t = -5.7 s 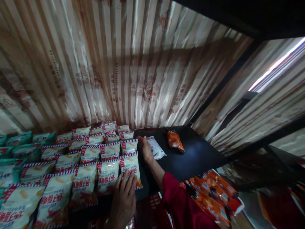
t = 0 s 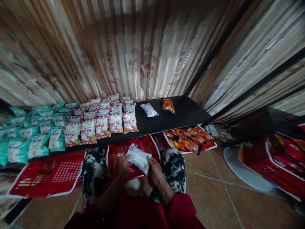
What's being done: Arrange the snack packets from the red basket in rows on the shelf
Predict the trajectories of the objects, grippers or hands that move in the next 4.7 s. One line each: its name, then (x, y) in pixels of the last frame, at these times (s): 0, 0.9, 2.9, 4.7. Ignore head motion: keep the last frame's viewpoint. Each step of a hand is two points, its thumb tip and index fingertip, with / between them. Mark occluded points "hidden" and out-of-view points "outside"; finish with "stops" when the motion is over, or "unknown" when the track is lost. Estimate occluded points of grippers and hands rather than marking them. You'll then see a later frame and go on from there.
right hand: (147, 157)/(147, 157) (147, 154)/(148, 155) (149, 151)/(148, 151) (143, 155)/(145, 151)

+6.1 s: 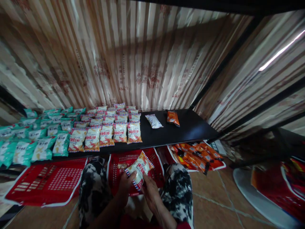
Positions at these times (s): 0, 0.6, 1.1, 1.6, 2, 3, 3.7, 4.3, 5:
cream snack packet with striped edges: (140, 170) (138, 178) (140, 186) (134, 181) (133, 176) (132, 166) (136, 163) (131, 159) (135, 152)
right hand: (144, 173)/(142, 174) (143, 177)/(143, 181) (141, 186)/(141, 171) (134, 185)/(133, 173) (132, 176)/(132, 169) (133, 165)/(133, 161) (136, 164)/(137, 160) (133, 161)/(134, 156) (136, 155)/(137, 153)

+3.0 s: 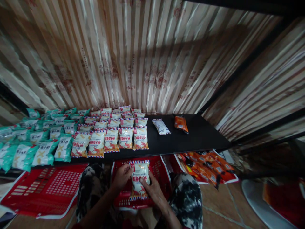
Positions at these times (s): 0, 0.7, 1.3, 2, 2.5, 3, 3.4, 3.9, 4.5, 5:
cream snack packet with striped edges: (140, 179) (144, 175) (139, 170) (142, 162) (149, 148) (145, 143) (144, 142) (144, 139) stops
left hand: (136, 168)/(132, 172) (138, 167)/(135, 169) (138, 171)/(137, 167) (140, 163)/(139, 161) (140, 154)/(138, 147) (140, 152)/(139, 147) (140, 153)/(139, 148) (140, 149)/(140, 144) (136, 154)/(137, 146) (142, 156)/(146, 151)
right hand: (141, 179)/(140, 172) (145, 178)/(145, 171) (141, 174)/(141, 166) (144, 166)/(144, 163) (152, 151)/(150, 148) (146, 147)/(147, 144) (146, 145)/(147, 138) (146, 142)/(148, 135) (143, 144)/(148, 137) (144, 145)/(147, 137)

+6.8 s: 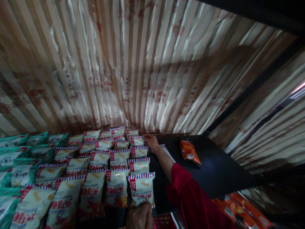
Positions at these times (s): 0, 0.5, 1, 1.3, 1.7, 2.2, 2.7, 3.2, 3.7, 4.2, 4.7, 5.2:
cream snack packet with striped edges: (142, 190) (142, 189) (143, 189) (142, 188) (142, 188) (142, 187) (142, 186) (142, 185) (142, 185) (141, 183) (141, 181) (140, 181)
right hand: (142, 137)/(142, 137) (142, 133)/(143, 135) (143, 135)/(144, 137) (143, 146)/(144, 148) (143, 145)/(144, 147) (144, 143)/(144, 144) (146, 154)/(147, 157) (145, 156)/(147, 158) (147, 154)/(147, 157) (147, 154)/(147, 156) (147, 155)/(147, 154) (154, 176)/(155, 171)

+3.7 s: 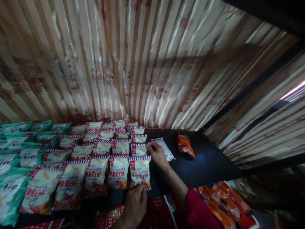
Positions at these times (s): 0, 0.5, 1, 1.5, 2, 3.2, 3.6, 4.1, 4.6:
left hand: (143, 188)/(148, 194) (142, 186)/(147, 191) (142, 185)/(147, 186) (142, 189)/(147, 189) (138, 201)/(143, 199) (129, 194)/(135, 193) (126, 189)/(132, 189) stops
right hand: (147, 145)/(147, 147) (147, 145)/(147, 147) (147, 145)/(147, 145) (152, 163)/(154, 159) (145, 177)/(147, 170) (146, 166)/(143, 160) (121, 157)/(118, 156) (121, 147)/(118, 147) (123, 139)/(122, 142)

